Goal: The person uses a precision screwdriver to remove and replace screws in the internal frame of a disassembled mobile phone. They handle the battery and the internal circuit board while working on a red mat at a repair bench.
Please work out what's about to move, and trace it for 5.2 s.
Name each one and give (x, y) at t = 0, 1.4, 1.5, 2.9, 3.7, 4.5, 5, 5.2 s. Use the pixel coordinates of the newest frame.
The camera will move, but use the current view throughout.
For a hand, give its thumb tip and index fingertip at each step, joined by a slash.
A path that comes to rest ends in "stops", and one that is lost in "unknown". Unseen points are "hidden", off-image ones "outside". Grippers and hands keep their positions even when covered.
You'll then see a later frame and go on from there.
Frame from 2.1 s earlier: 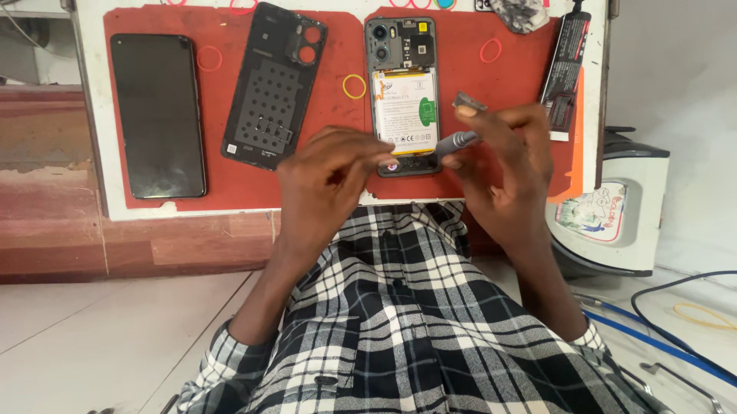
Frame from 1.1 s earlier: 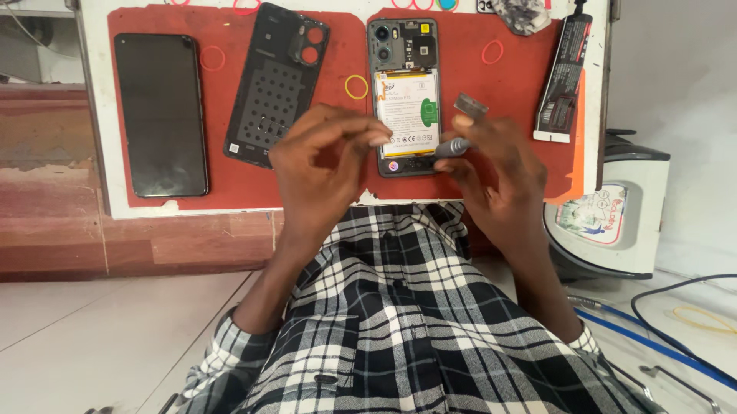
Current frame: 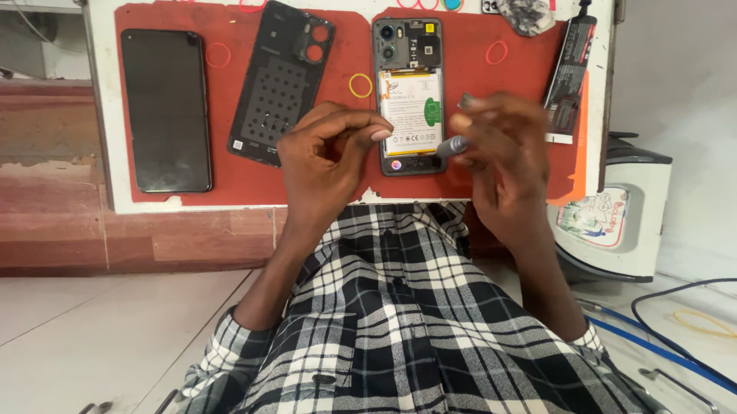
silver precision screwdriver: (456, 145) (460, 111) (460, 111) (468, 128) (468, 129) (469, 130) (452, 145) (433, 149)
right hand: (470, 153)/(460, 120) (439, 126)/(519, 75) (439, 125)/(518, 74) (455, 141)/(510, 80) (452, 145)/(510, 90) (451, 147)/(515, 92) (433, 161)/(472, 109) (436, 163)/(441, 121)

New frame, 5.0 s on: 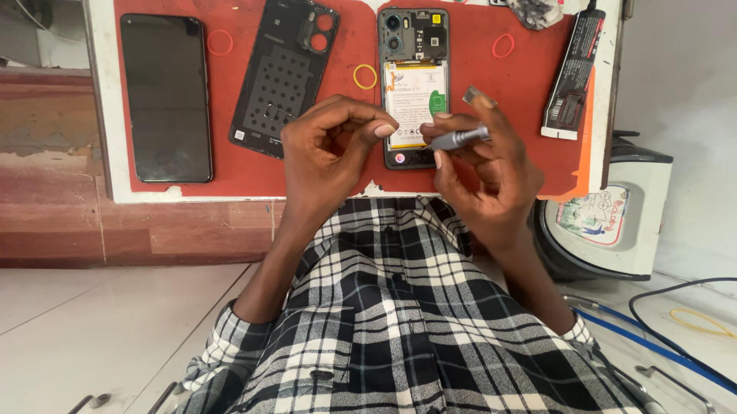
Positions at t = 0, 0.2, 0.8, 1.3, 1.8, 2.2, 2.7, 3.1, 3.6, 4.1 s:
silver precision screwdriver: (458, 139) (438, 143) (440, 136) (432, 146) (429, 141) (429, 145) (465, 112) (453, 103) (453, 121) (449, 123)
left hand: (387, 125)/(387, 121) (385, 122)/(387, 120) (367, 105)/(371, 113) (372, 109)/(374, 118) (370, 105)/(375, 117) (370, 105)/(373, 116) (371, 113)/(378, 116) (363, 114)/(371, 117) (363, 112)/(371, 114) (362, 116)/(364, 120)
right hand: (438, 155)/(480, 103) (441, 158)/(448, 115) (438, 148)/(448, 110) (447, 143)/(437, 128) (430, 136)/(415, 117) (443, 139)/(421, 117) (437, 133)/(501, 51) (426, 116)/(525, 58) (423, 133)/(522, 97) (419, 136)/(517, 90)

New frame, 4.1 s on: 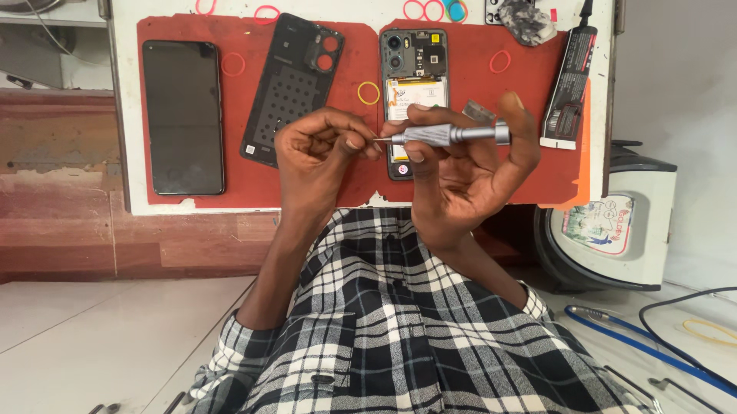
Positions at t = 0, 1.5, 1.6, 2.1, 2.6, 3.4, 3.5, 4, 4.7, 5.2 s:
silver precision screwdriver: (443, 135) (496, 151) (498, 149) (496, 150) (496, 152) (492, 156) (493, 155) (457, 168) stops
left hand: (363, 130)/(365, 134) (383, 143)/(376, 142) (382, 140)/(376, 141) (381, 138)/(376, 138) (381, 138)/(376, 139) (383, 137)/(379, 140) (388, 136)/(384, 140) (381, 125)/(386, 135) (395, 147)/(383, 146) (407, 157)/(396, 156)
right hand: (416, 148)/(506, 104) (478, 158)/(554, 111) (477, 156)/(552, 111) (474, 158)/(549, 113) (474, 159)/(547, 120) (469, 164)/(540, 125) (468, 165)/(539, 126) (463, 176)/(459, 151) (465, 176)/(455, 157) (476, 170)/(460, 147)

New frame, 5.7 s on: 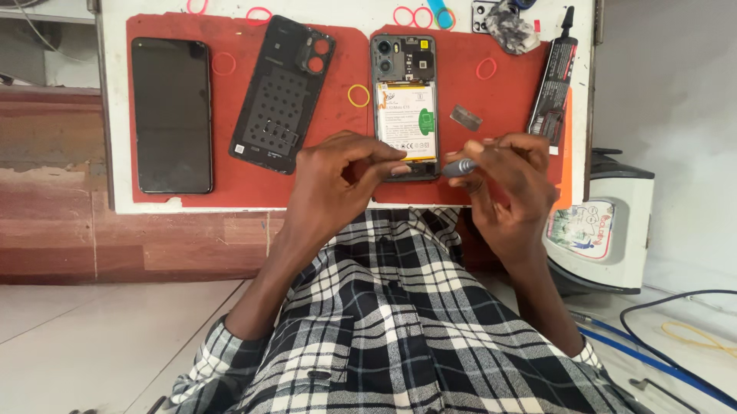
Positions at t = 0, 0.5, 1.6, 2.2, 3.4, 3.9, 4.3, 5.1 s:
silver precision screwdriver: (462, 167) (481, 154) (453, 146) (442, 159) (411, 162) (393, 173) (401, 166) (409, 153)
left hand: (396, 165)/(398, 153) (400, 170)/(397, 161) (399, 165)/(395, 153) (368, 130)/(362, 91) (376, 131)/(381, 125) stops
right hand: (466, 169)/(470, 141) (464, 163)/(514, 114) (443, 156)/(507, 118) (433, 169)/(486, 126) (409, 175)/(419, 135) (403, 178)/(400, 151) (406, 171)/(402, 146) (406, 153)/(413, 122)

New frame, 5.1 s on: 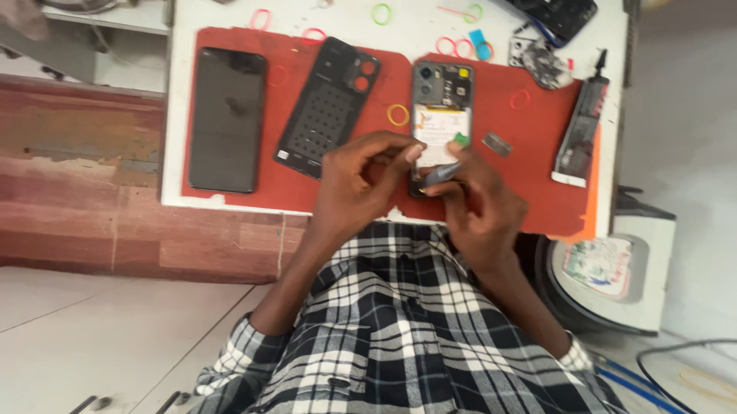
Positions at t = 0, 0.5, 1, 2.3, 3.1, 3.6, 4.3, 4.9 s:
silver precision screwdriver: (443, 174) outside outside (492, 160) (503, 165) (503, 167) (498, 187) (479, 192)
left hand: (415, 151)/(418, 146) (419, 150)/(419, 147) (417, 149)/(416, 143) (438, 207)/(429, 179) (439, 209)/(435, 191) (438, 208)/(432, 187) (437, 208)/(436, 189) (424, 178)/(416, 164)
right hand: (440, 173)/(451, 145) outside outside (481, 170)/(521, 117) (493, 174)/(534, 127) (488, 176)/(535, 131) (476, 197)/(523, 158) (477, 202)/(489, 176)

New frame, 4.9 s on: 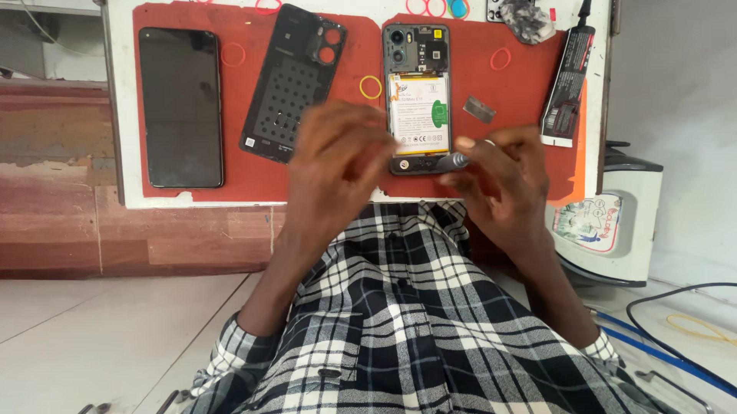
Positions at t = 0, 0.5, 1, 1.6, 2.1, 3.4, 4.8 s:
silver precision screwdriver: (455, 161) (456, 155) (452, 160) (461, 157) (462, 152) (437, 77) outside
black phone back cover: (293, 86) (315, 95) (322, 102) (323, 93) (319, 96) (319, 104) (310, 94)
left hand: (395, 151)/(385, 137) (338, 132)/(334, 102) (343, 142)/(331, 108) (343, 141)/(326, 108) (345, 143)/(329, 110) (355, 140)/(317, 90) (330, 115)/(316, 94)
right hand: (454, 172)/(463, 143) (454, 162)/(465, 127) (456, 164)/(455, 134) (451, 169)/(472, 129) (438, 167)/(470, 119) (427, 96)/(448, 10) outside

